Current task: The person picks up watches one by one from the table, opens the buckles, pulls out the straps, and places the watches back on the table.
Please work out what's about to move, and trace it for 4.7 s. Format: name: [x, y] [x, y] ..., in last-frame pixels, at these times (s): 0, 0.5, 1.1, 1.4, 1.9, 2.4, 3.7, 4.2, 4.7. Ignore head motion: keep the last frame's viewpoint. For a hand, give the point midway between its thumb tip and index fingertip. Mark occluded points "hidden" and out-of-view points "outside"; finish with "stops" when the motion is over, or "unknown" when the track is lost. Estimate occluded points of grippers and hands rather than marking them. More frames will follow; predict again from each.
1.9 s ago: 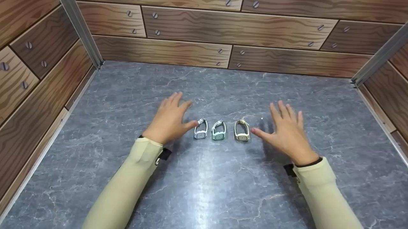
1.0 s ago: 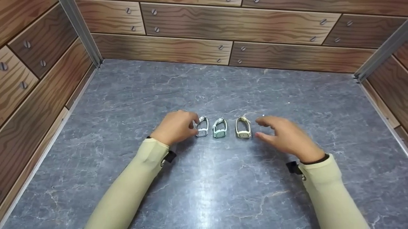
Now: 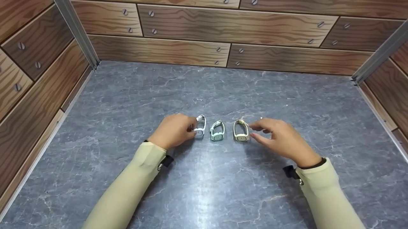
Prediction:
white strap watch: [200, 127] [206, 121] [230, 116] [238, 118] [242, 124] [242, 123] [241, 130] stops
left hand: [200, 135] [206, 131] [226, 129] [232, 131] [238, 137] [238, 128] [238, 132] [235, 133] [244, 133]
right hand: [255, 135] [253, 134] [246, 127] [252, 121] [252, 127] [250, 129] [249, 133] stops

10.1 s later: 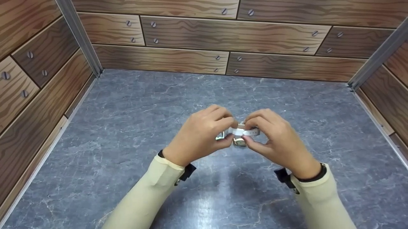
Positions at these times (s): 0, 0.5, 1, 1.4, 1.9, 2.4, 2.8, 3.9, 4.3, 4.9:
white strap watch: [242, 132] [241, 133] [242, 132] [242, 131] [243, 126] [243, 131] [242, 130] [238, 134] [241, 136] [237, 139]
left hand: [238, 132] [240, 133] [241, 133] [241, 133] [237, 128] [242, 134] [241, 134] [242, 136] [248, 142] [243, 140]
right hand: [249, 135] [248, 136] [249, 135] [250, 134] [257, 129] [250, 133] [254, 133] [249, 139] [248, 142] [248, 143]

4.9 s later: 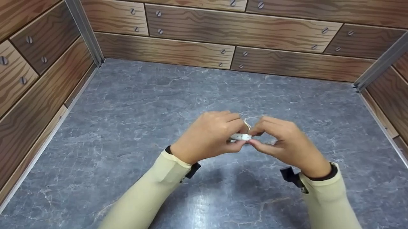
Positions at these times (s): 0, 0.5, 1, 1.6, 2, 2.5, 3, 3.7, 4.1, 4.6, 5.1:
white strap watch: [242, 137] [247, 132] [245, 132] [249, 133] [247, 131] [249, 134] stops
right hand: [253, 141] [254, 137] stops

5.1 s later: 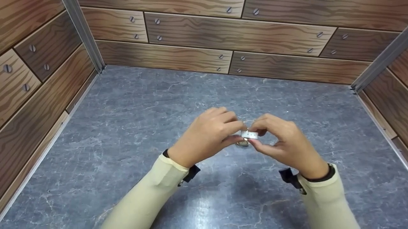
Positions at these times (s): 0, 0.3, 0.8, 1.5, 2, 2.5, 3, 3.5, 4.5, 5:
left hand: [248, 138] [248, 137] [248, 138] [251, 142] [249, 136] [253, 137] [252, 138] [250, 138] [251, 139] [244, 130]

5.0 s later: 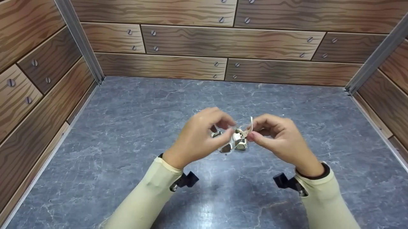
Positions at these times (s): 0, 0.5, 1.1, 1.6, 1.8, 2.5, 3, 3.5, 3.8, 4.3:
white strap watch: [237, 138] [236, 146] [236, 149] [238, 148] [238, 148] [240, 143] [239, 139] [241, 138] stops
left hand: [238, 133] [239, 148] [239, 153] [239, 152] [238, 151] [240, 152] [241, 138] [242, 142] [247, 140] [246, 143]
right hand: [253, 137] [248, 145] [247, 149] [247, 149] [248, 148] [248, 146] [252, 138] stops

